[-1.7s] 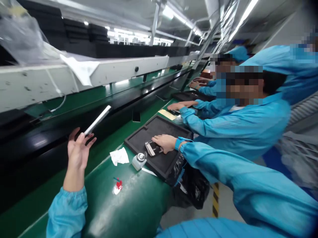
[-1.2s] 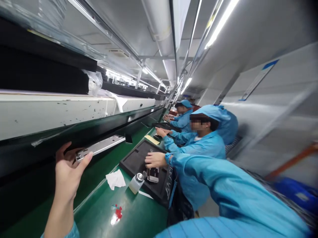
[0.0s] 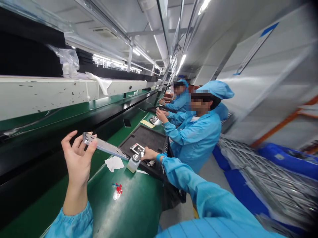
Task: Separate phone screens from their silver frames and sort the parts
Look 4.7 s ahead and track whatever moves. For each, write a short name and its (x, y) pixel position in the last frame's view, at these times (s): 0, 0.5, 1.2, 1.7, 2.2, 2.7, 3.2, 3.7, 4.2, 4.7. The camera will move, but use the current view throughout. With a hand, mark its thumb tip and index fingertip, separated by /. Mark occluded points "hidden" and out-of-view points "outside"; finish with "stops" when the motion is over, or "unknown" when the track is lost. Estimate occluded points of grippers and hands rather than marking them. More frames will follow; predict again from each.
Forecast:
silver phone frame: (105, 147) (104, 147) (106, 148) (97, 159) (102, 166) (127, 173) (114, 143) (122, 146) (102, 158) (86, 172)
black phone screen with silver back: (138, 150) (137, 149) (133, 149) (135, 150) (143, 144) (123, 133) (112, 129) (120, 140) (99, 124) (90, 130)
left hand: (98, 139)/(77, 134) (94, 139)/(75, 135) (88, 135)/(80, 133) (69, 137)/(89, 130) (80, 138)/(100, 132) (113, 141)/(129, 136) (114, 145)/(117, 132) (125, 150)/(124, 135) (92, 136)/(99, 131) (60, 139)/(90, 130)
right hand: (141, 158)/(142, 154) (140, 154)/(142, 150) (137, 151)/(138, 147) (140, 158)/(142, 152) (143, 148)/(149, 148) (130, 135)/(130, 145) (126, 125)/(118, 123) (139, 127)/(135, 134) (115, 193)/(120, 195) (113, 157)/(109, 164)

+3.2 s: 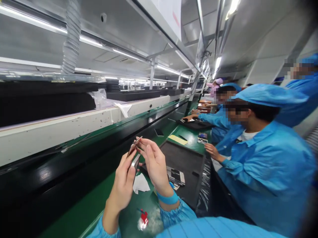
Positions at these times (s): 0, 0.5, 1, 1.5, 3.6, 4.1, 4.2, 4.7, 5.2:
silver phone frame: (134, 162) (143, 166) (124, 176) (110, 188) hidden (136, 186) (134, 189) (115, 174) (98, 173)
black phone screen with silver back: (134, 147) (144, 157) (121, 144) (112, 149) (150, 141) (165, 140) (164, 141) (141, 158) (133, 174)
left hand: (134, 165)/(137, 152) (146, 171)/(145, 154) (116, 154)/(122, 148) (92, 155)/(114, 148) unknown
right hand: (146, 145)/(139, 142) (159, 147)/(157, 154) (139, 221)/(145, 225) (135, 176)/(132, 183) (158, 144)/(134, 146) (169, 154)/(147, 146) (168, 156)/(146, 147) (147, 184)/(136, 162) (137, 191)/(128, 167)

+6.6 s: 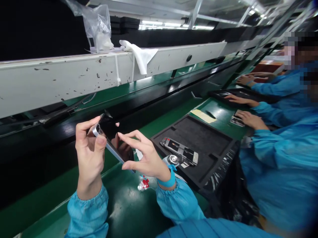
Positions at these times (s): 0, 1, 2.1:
silver phone frame: (109, 145) (145, 170) (92, 144)
black phone screen with silver back: (116, 138) (147, 170) (93, 143)
left hand: (102, 137)/(100, 122) (141, 144)/(156, 140) (44, 131)/(72, 121)
right hand: (119, 174)/(116, 134) (154, 142)/(150, 159) (111, 165)/(128, 169)

